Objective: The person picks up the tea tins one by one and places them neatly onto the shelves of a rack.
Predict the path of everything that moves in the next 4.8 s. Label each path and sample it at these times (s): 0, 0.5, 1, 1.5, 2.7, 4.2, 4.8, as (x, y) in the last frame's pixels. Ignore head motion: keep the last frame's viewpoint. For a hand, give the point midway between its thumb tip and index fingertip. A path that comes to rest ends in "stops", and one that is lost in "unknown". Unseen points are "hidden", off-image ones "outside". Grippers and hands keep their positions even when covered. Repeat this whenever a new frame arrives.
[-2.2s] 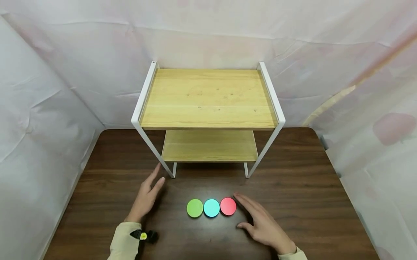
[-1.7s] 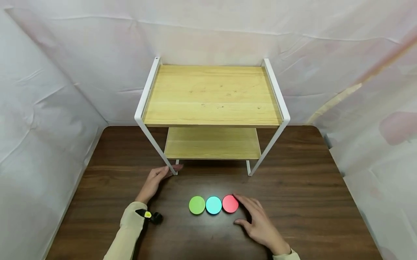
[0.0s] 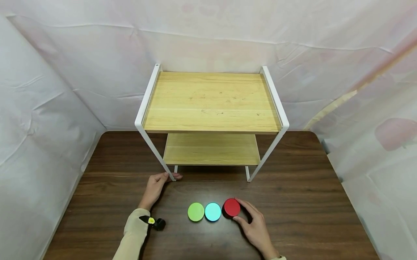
red round tea tin: (232, 208) (232, 208) (231, 209) (232, 208) (228, 206) (224, 202) (222, 200)
right hand: (233, 210) (233, 210) (233, 211) (233, 210) (229, 207) (226, 203) (225, 201)

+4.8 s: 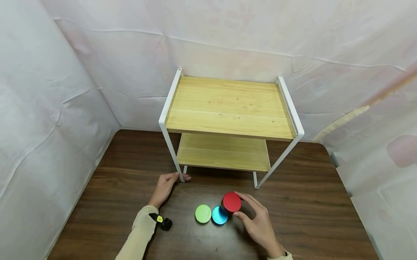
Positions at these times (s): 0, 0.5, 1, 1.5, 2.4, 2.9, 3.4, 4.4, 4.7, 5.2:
red round tea tin: (231, 203) (229, 201) (229, 199) (226, 194) (221, 191) (217, 188) (211, 184) (205, 174) (204, 168) (199, 158)
right hand: (233, 204) (231, 201) (231, 200) (227, 196) (223, 192) (218, 190) (212, 186) (206, 176) (206, 169) (201, 159)

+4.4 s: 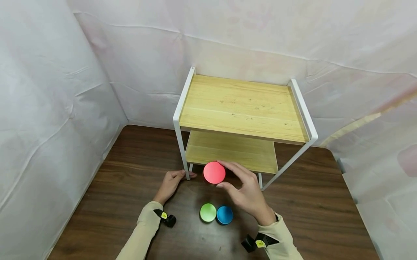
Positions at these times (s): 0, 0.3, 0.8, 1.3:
red round tea tin: (214, 173) (214, 167) (210, 157) (209, 152)
right hand: (216, 175) (216, 169) (212, 158) (211, 153)

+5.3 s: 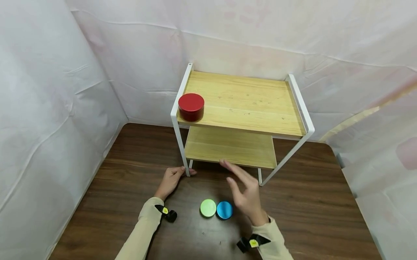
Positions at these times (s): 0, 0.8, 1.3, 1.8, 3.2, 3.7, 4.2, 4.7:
right hand: (226, 170) (227, 206) (225, 211) stops

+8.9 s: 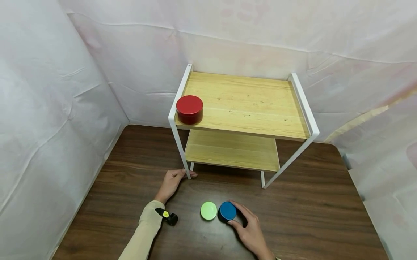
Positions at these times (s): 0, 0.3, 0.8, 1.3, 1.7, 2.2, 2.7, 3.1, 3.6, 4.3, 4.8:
blue round tea tin: (227, 212) (228, 210) (227, 208) (225, 206) (223, 204) (221, 202) (217, 196) (216, 191) (214, 188) (212, 185) (211, 183)
right hand: (228, 213) (228, 212) (228, 209) (225, 208) (223, 206) (222, 203) (217, 197) (215, 191) (214, 188) (212, 185) (211, 184)

